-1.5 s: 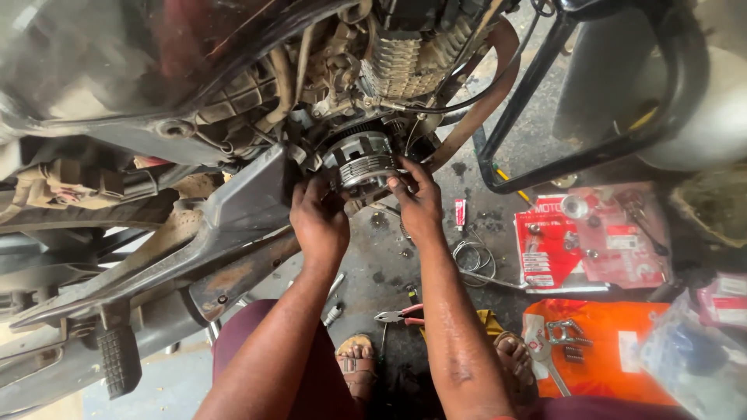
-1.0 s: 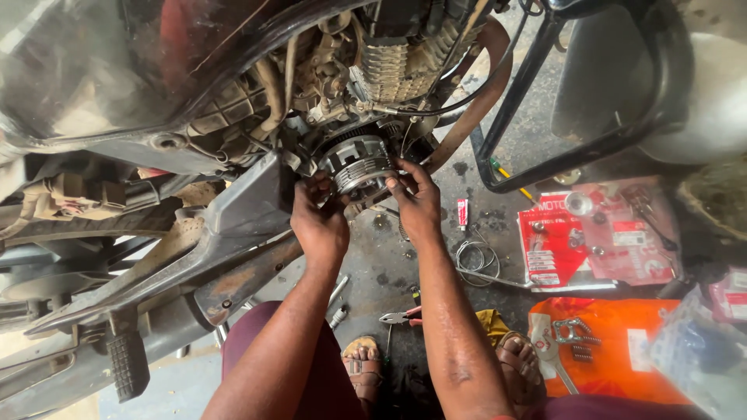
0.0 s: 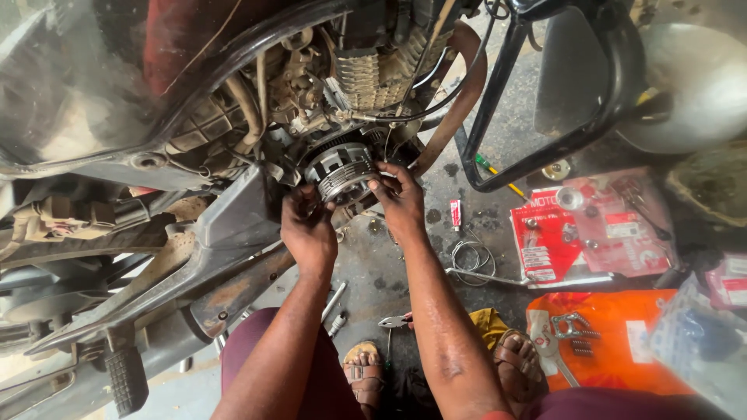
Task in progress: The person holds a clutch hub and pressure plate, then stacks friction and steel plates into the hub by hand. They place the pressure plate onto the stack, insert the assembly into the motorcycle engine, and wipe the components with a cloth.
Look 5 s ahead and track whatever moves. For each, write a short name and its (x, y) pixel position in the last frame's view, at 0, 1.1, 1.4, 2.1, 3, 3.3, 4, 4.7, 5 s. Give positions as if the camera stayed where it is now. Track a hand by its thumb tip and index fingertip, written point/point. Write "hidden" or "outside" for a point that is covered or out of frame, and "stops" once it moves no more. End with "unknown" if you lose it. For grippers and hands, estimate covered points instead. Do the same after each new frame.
left hand: (331, 203)/(313, 192) (326, 205)/(318, 196) (327, 201)/(315, 205) (336, 199)/(321, 180) (327, 205)/(324, 180) (330, 197)/(324, 183) (333, 203)/(325, 187) (324, 217)/(323, 191) (326, 215)/(328, 185)
right hand: (371, 185)/(378, 166) (372, 186)/(380, 174) (373, 183)/(381, 175) (334, 208)/(389, 171) (337, 204)/(386, 171) (351, 204)/(368, 192) stops

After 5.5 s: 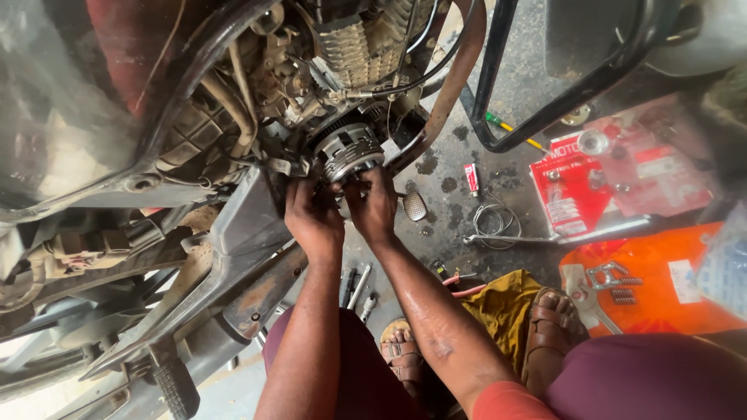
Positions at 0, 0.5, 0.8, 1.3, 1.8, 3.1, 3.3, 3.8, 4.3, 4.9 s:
left hand: (320, 200)/(319, 172) (322, 192)/(319, 167) (323, 193)/(316, 169) (323, 198)/(320, 172) (334, 185)/(317, 167) (326, 176)/(316, 168) stops
right hand: (352, 182)/(360, 178) (349, 182)/(357, 180) (345, 184)/(354, 179) (350, 188)/(361, 179) (337, 193)/(383, 156) (327, 187)/(379, 153) (327, 188)/(382, 152) (330, 186)/(368, 151) (325, 192)/(375, 154) (321, 191)/(378, 152)

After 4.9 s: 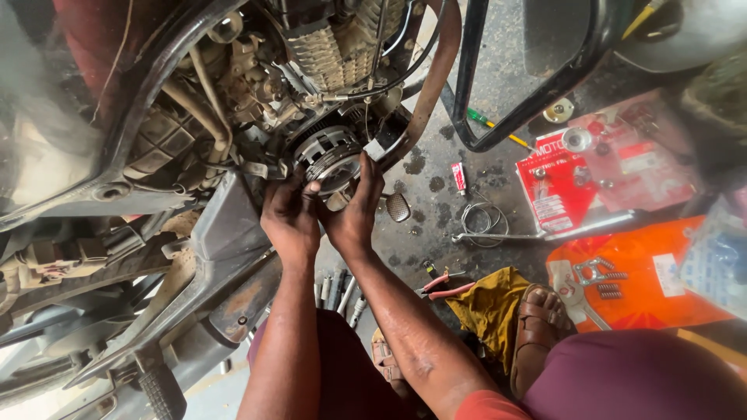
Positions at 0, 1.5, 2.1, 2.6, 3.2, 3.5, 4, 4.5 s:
left hand: (318, 183)/(301, 172) (308, 187)/(299, 169) (303, 185)/(299, 169) (306, 192)/(299, 166) (308, 188)/(299, 173) (305, 188)/(298, 170) (310, 181)/(297, 169) (333, 183)/(317, 156)
right hand: (310, 194)/(366, 153) (313, 188)/(367, 153) (319, 172)/(363, 157) (311, 185)/(358, 153) (316, 190)/(341, 150) (313, 191)/(348, 150) (312, 191)/(364, 150) (336, 183)/(363, 156)

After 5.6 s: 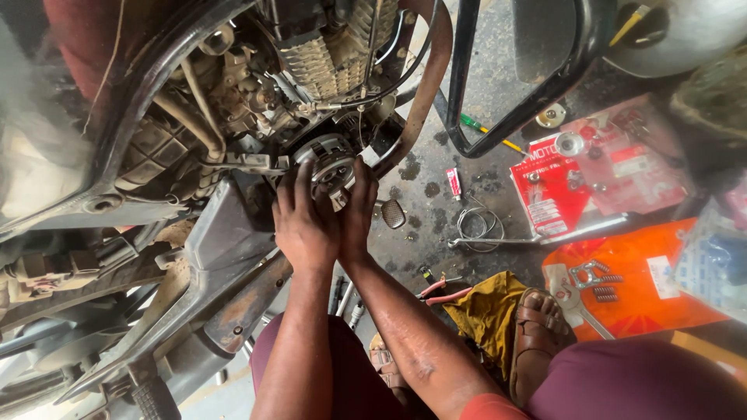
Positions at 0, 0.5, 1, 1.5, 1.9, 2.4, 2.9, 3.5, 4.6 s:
round metal clutch hub and plate assembly: (330, 167) (329, 170) (326, 169) (324, 170) (323, 170) (319, 172) (317, 168) (314, 166) (313, 160)
left hand: (323, 189)/(309, 161) (309, 189)/(305, 171) (306, 185)/(296, 177) (303, 187)/(291, 186) (300, 186)/(292, 190) (297, 189)/(283, 193) (297, 189)/(285, 193) (313, 193)/(306, 187) (313, 193)/(311, 173)
right hand: (331, 190)/(359, 162) (316, 196)/(357, 160) (313, 193)/(357, 157) (307, 189)/(352, 159) (304, 196)/(355, 159) (297, 197)/(349, 158) (316, 188)/(346, 154) (334, 176)/(333, 159) (321, 171)/(336, 162)

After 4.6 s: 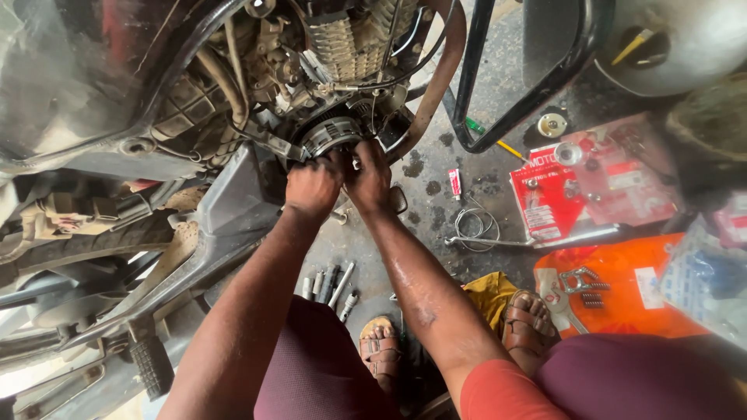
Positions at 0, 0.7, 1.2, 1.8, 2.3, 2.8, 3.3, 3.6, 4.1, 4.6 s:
round metal clutch hub and plate assembly: (333, 142) (338, 137) (350, 132) (361, 130) (371, 133) (357, 143) stops
dark grey cloth: hidden hidden hidden hidden hidden (488, 311) (446, 322) (441, 341) (422, 287) (443, 304)
small metal nut: (532, 183) (532, 183) (532, 183) (532, 183) (532, 183) (532, 183) (560, 161) (554, 181) (533, 220) (502, 322)
left hand: (327, 177)/(328, 157) (333, 173)/(329, 155) (350, 160)/(346, 156) (350, 161)/(350, 159) (334, 150)/(332, 125) (360, 209)/(342, 172) (432, 360)/(427, 354) (439, 335)/(427, 331) (408, 264)/(433, 270) (423, 261)/(438, 282)
right hand: (338, 156)/(354, 148) (338, 153)/(347, 141) (341, 160)/(349, 157) (337, 163)/(353, 149) (357, 149)/(369, 147) (535, 182)/(538, 179) (541, 178)/(552, 169) (551, 184)/(564, 177) (533, 212)/(538, 213) (507, 304)/(507, 294)

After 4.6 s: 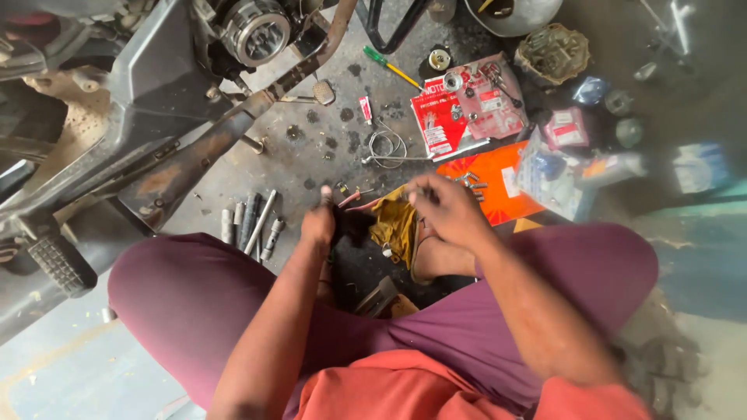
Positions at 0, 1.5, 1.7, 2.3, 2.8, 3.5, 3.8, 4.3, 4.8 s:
dark grey cloth: (353, 225) (390, 239) (394, 235) (412, 237) (415, 236) (414, 228) (403, 228) (402, 237) (384, 244)
small metal nut: (413, 196) (402, 240) hidden hidden hidden hidden hidden hidden hidden
left hand: (331, 186)/(345, 210) (388, 214)/(414, 211) (385, 220)/(392, 210) (379, 214)/(390, 214) (391, 231)/(402, 221) (374, 205)/(384, 218) (385, 215)/(396, 215) (396, 226)/(410, 227) (369, 224)/(377, 210)
right hand: (411, 198)/(411, 191) (441, 220)/(425, 226) (435, 230)/(417, 225) (435, 242)/(432, 215) (416, 252)/(421, 241) (400, 245)/(405, 237) (409, 244)/(407, 227) (406, 242)/(406, 229) (394, 256)/(394, 235)

